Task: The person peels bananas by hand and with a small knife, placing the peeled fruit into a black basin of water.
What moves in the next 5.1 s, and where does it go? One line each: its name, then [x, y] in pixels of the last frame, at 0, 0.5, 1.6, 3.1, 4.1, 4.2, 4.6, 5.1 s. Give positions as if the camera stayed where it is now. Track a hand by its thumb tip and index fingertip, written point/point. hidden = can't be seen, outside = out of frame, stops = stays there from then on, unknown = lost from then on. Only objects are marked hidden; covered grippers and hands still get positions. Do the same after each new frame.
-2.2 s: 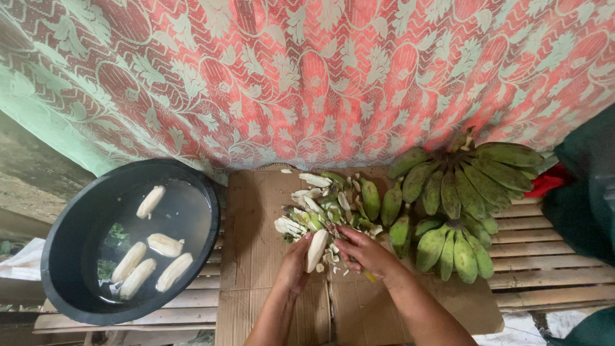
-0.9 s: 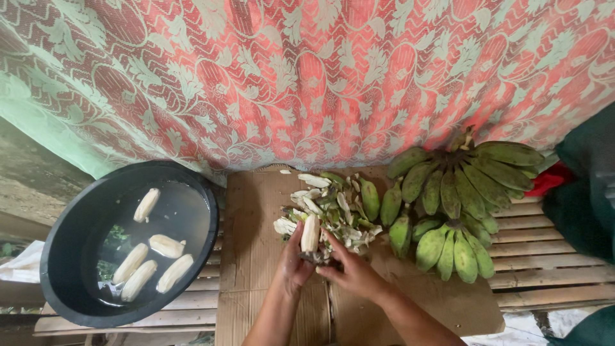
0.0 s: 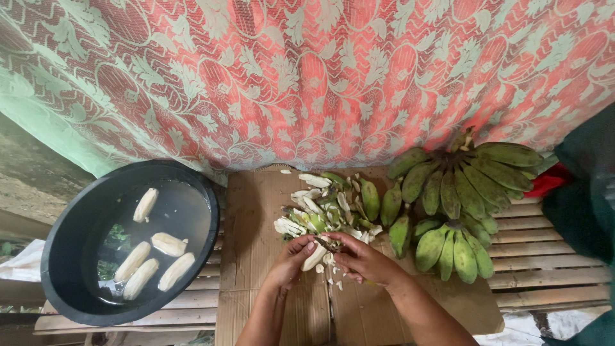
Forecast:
peeled white banana: [314, 256] [319, 255] [193, 208] stops
short plump banana: [370, 199] [370, 199] [351, 185] [325, 225] [317, 217] [308, 221] [299, 205] [303, 205]
small yellow-handled knife: [340, 253] [349, 258] hidden [354, 238] [341, 218] [353, 221] [334, 213] [328, 216]
left hand: [313, 244]/[321, 240] [314, 245]/[323, 244] [303, 217]/[295, 198] [325, 236]/[323, 218] [323, 231]/[312, 212] [319, 230]/[310, 208] [290, 207]/[301, 205] [297, 206]/[310, 205]
right hand: [335, 257]/[324, 236] [341, 250]/[330, 239] [345, 193]/[361, 183] [340, 219]/[334, 217] [338, 201]/[337, 210] [341, 192]/[340, 204] [325, 215]/[330, 195] [321, 223]/[325, 202]

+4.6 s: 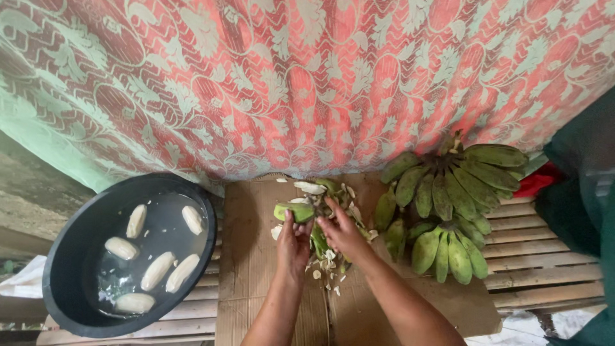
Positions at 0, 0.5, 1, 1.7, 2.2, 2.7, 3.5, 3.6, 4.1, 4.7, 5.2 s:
short plump banana: [294, 211] [297, 212] [305, 216] [294, 218] [300, 216] [300, 212] [300, 216] [303, 216] [303, 215] [306, 212] [309, 216]
small yellow-handled knife: [329, 218] [323, 222] [334, 228] [342, 231] [326, 239] [331, 236] [325, 238] [330, 243] [330, 246] [333, 237] [331, 237]
left hand: [286, 214]/[297, 212] [292, 213]/[305, 212] [296, 220]/[306, 215] [285, 215]/[297, 204] [296, 217]/[303, 209] [291, 212]/[303, 203] [298, 220]/[299, 209] [299, 217]/[302, 206] [307, 220]/[298, 210] [298, 215]/[303, 201] [314, 223]/[307, 209]
right hand: [320, 220]/[324, 201] [316, 228]/[320, 208] [333, 217]/[333, 224] [333, 221]/[343, 201] [317, 241]/[314, 221] [325, 239]/[321, 212] [319, 242]/[317, 219] [322, 239]/[318, 217] [325, 235]/[324, 217] [322, 241]/[321, 211] [325, 232]/[325, 211]

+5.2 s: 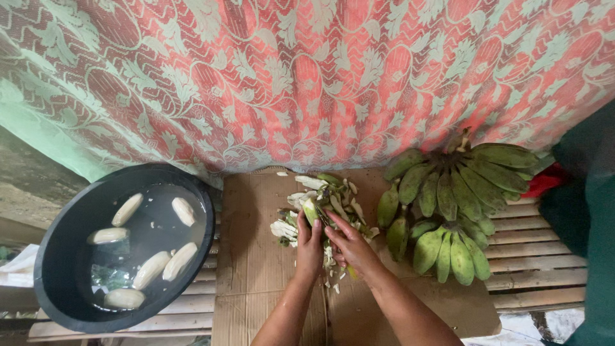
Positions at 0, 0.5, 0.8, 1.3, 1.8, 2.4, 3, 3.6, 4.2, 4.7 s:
short plump banana: [310, 213] [312, 215] [310, 215] [299, 215] [303, 214] [306, 211] [304, 220] [315, 225] [313, 231] [307, 219]
small yellow-handled knife: [333, 236] [338, 239] [336, 239] [341, 231] [328, 236] [339, 242] [350, 236] [339, 238] [349, 233] [341, 239]
left hand: [315, 221]/[309, 207] [317, 224]/[312, 207] [315, 223]/[303, 205] [290, 217]/[295, 203] [295, 214]/[303, 203] [304, 213]/[309, 202] [300, 216]/[297, 203] [309, 220]/[314, 212] [307, 226]/[311, 217] [304, 218]/[308, 206]
right hand: [327, 231]/[327, 209] [328, 233]/[325, 212] [328, 228]/[324, 211] [331, 229]/[342, 207] [321, 245]/[319, 217] [328, 243]/[324, 217] [339, 225]/[335, 213] [327, 234]/[328, 209] [341, 218]/[333, 210] [328, 232]/[334, 207]

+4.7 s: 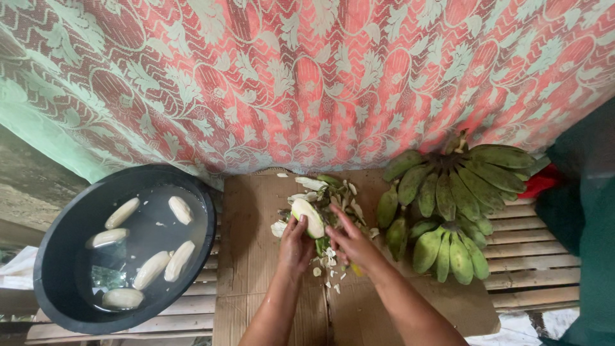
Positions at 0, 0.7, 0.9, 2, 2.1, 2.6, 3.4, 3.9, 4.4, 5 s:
short plump banana: [307, 218] [305, 220] [307, 221] [312, 230] [311, 232] [314, 233] [288, 233] [304, 224] [307, 228] [298, 219]
small yellow-handled knife: [341, 237] [334, 239] [342, 243] [347, 247] [348, 247] [342, 247] [366, 225] [327, 244] [331, 247] [352, 231]
left hand: [305, 217]/[308, 205] [303, 222]/[300, 209] [302, 220]/[302, 208] [308, 230]/[314, 217] [307, 228]/[313, 216] [317, 236]/[314, 219] [283, 234]/[292, 217] [304, 227]/[302, 212] [314, 234]/[301, 217] [309, 229]/[302, 211]
right hand: [328, 230]/[334, 206] [327, 238]/[329, 220] [335, 234]/[330, 218] [342, 235]/[330, 220] [341, 235]/[329, 219] [331, 238]/[328, 216] [360, 208]/[345, 205] [316, 243]/[319, 216] [324, 235]/[321, 219] [347, 212]/[344, 200]

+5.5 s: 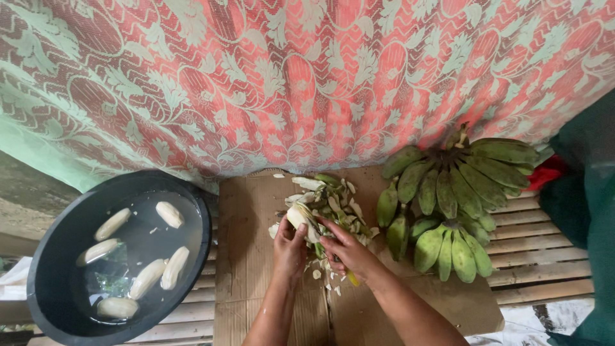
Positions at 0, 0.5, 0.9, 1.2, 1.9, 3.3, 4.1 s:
small yellow-handled knife: [331, 244] [343, 244] [340, 241] [329, 239] [351, 242] [328, 235] [342, 234]
left hand: [304, 223]/[297, 206] [310, 231]/[303, 212] [302, 221]/[299, 208] [299, 222]/[299, 223] [306, 225]/[307, 212] [294, 218]/[297, 206] [295, 222]/[303, 211]
right hand: [320, 240]/[317, 217] [334, 231]/[325, 222] [330, 233]/[326, 217] [318, 247]/[319, 217] [337, 227]/[332, 210] [319, 240]/[318, 212] [332, 237]/[336, 206]

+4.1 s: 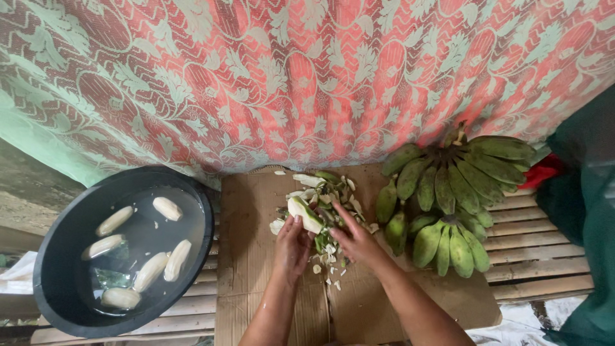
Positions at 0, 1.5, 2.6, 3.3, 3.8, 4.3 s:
short plump banana: [305, 214] [310, 226] [307, 226] [302, 223] stops
small yellow-handled knife: [343, 230] [345, 252] [343, 240] [350, 237] [323, 236] [337, 245]
left hand: [297, 218]/[305, 207] [310, 229]/[312, 215] [304, 232]/[306, 215] [299, 228]/[301, 211] stops
right hand: [333, 232]/[337, 203] [334, 239]/[323, 224] [332, 234]/[325, 216] [337, 216]/[335, 216] [317, 249]/[316, 221] [327, 237]/[319, 221]

